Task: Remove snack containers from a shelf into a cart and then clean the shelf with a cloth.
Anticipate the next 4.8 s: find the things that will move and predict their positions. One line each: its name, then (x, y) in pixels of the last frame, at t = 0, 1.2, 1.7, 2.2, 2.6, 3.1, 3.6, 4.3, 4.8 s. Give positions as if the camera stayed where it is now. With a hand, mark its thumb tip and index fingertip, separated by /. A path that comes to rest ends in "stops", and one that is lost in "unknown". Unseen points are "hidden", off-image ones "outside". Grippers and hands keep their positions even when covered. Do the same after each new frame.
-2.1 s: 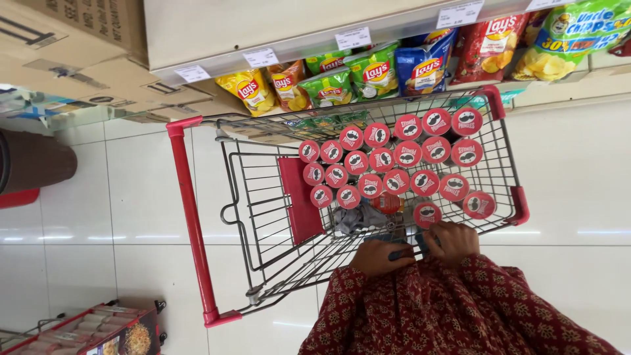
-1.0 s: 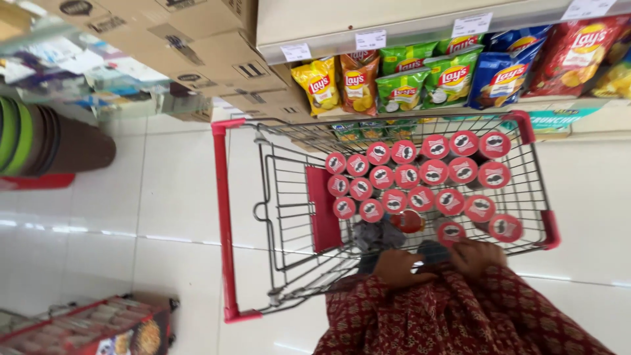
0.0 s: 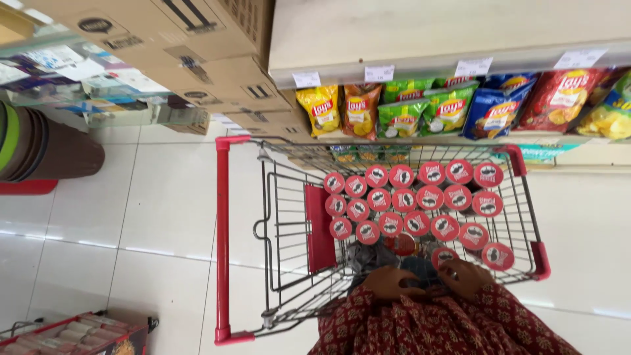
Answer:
dark green Pringles can: hidden outside outside (308, 68) (383, 240) (380, 301) (390, 295) (402, 295) (395, 293)
grey cloth: (369, 256) (369, 256) (369, 256) (369, 256) (369, 256) (369, 256) (354, 275) (369, 289) (360, 283)
left hand: (420, 297)/(416, 287) outside outside (324, 123)/(338, 65) (367, 254)/(372, 230) (383, 300)/(375, 288) (375, 280)/(370, 277) (358, 301)/(353, 303) (347, 302)/(346, 302)
right hand: (439, 273)/(441, 270) (364, 7)/outside (364, 10)/outside (387, 131)/(408, 62) (404, 264)/(404, 236) (385, 303)/(379, 288) (390, 302)/(388, 279) (407, 302)/(407, 290) (401, 298)/(401, 286)

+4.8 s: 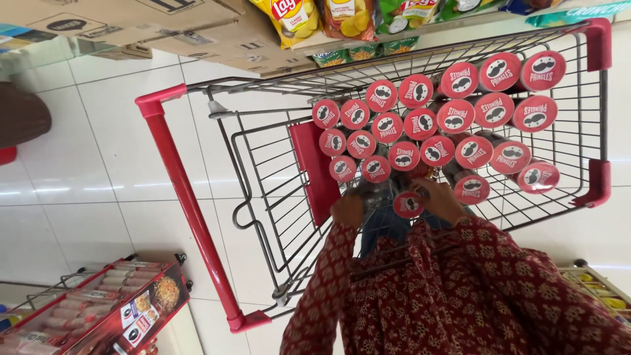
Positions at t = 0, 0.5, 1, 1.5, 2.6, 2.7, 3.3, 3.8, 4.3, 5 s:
dark green Pringles can: (407, 201) (383, 207) (378, 204) (362, 240) stops
bright green Pringles can: outside outside outside outside outside outside (450, 174) (409, 199) (398, 197) hidden
grey cloth: (367, 195) (356, 204) (344, 234) stops
left hand: (355, 213)/(354, 212) (358, 215)/(354, 209) (369, 203)/(364, 195) (379, 136)/(379, 130) outside outside (405, 218)/(400, 143) (394, 204)/(392, 194) (397, 198)/(389, 185) outside
right hand: (414, 200)/(413, 187) (384, 201)/(385, 193) (391, 195)/(387, 186) (403, 128)/(394, 113) unknown

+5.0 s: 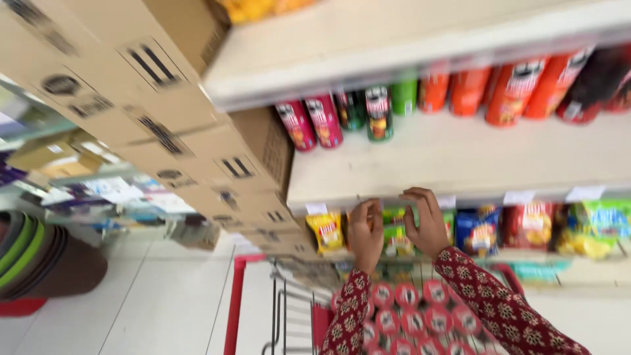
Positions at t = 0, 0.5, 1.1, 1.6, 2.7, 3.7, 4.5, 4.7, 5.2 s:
black and green Pringles can: (379, 112) (383, 111) (394, 226) (415, 346) outside stops
pink Pringles can: (324, 120) (324, 120) (324, 120) (324, 120) (324, 120) (315, 125) outside outside outside
left hand: (377, 208)/(378, 201) (368, 92)/(365, 89) (384, 262)/(370, 228) outside/(398, 341) (395, 291)/(394, 278) (305, 115)/(307, 109) outside outside outside
right hand: (407, 209)/(402, 195) (387, 117)/(407, 84) (399, 280)/(417, 217) outside/(435, 349) (403, 303)/(397, 282) (329, 109)/(331, 103) outside/(362, 347) outside outside

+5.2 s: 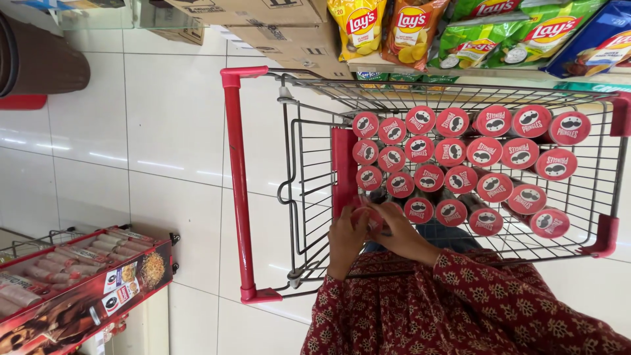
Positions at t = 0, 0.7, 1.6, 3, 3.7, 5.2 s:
pink Pringles can: (368, 221) (400, 221) (400, 221) (400, 221) (400, 221) hidden
pink Pringles can: hidden hidden outside (412, 213) (450, 225) (478, 216)
grey cloth: hidden hidden hidden (378, 223) (370, 227) (423, 224)
left hand: (365, 214)/(357, 208) (375, 134)/(370, 122) outside (374, 232)/(374, 223) (367, 219)/(363, 217) (416, 192)/(406, 185)
right hand: (370, 234)/(365, 200) (400, 136)/(399, 111) outside (415, 235)/(417, 195) (441, 243)/(455, 206) (437, 224)/(448, 184)

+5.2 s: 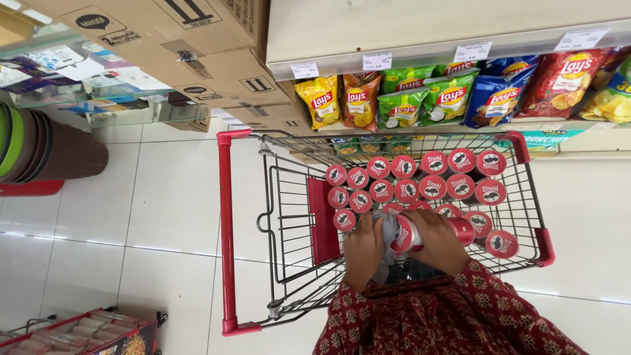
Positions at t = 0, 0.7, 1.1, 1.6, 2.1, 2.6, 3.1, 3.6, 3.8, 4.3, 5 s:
grey cloth: (385, 242) (379, 220) (335, 19) outside (321, 45) (520, 27) outside outside outside outside outside
left hand: (379, 220)/(372, 216) (346, 200)/(345, 199) (270, 23)/(256, 21) (330, 22)/outside (315, 73)/(300, 70) (512, 53)/(516, 14) outside outside outside outside (582, 50)/(612, 29)
right hand: (403, 249)/(404, 213) (392, 234)/(391, 203) (388, 18)/outside (327, 16)/outside (314, 65)/(298, 47) (540, 32)/(537, 7) outside outside outside outside (604, 2)/outside

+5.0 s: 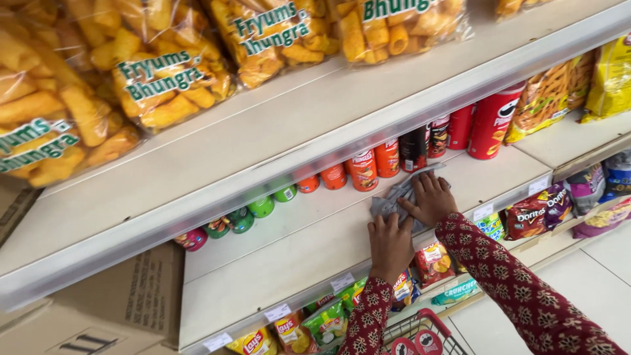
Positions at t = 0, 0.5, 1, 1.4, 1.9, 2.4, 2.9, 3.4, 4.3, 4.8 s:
grey cloth: (400, 198) (354, 223) (327, 236) (310, 239) (266, 283) (298, 269) (329, 246) (243, 293) (206, 322) (350, 260)
left hand: (405, 234)/(409, 220) (360, 259)/(363, 243) (336, 275)/(337, 256) (325, 274)/(323, 256) (291, 310)/(281, 292) (321, 302)/(314, 287) (347, 283)/(345, 268) (260, 321)/(257, 308) (230, 341)/(224, 331) (358, 294)/(354, 285)
right hand: (401, 201)/(416, 175) (356, 224)/(369, 197) (331, 236)/(339, 208) (315, 239)/(317, 210) (269, 284)/(264, 253) (308, 272)/(304, 244) (342, 247)/(337, 217) (251, 288)/(250, 257) (214, 313)/(202, 304) (367, 264)/(359, 239)

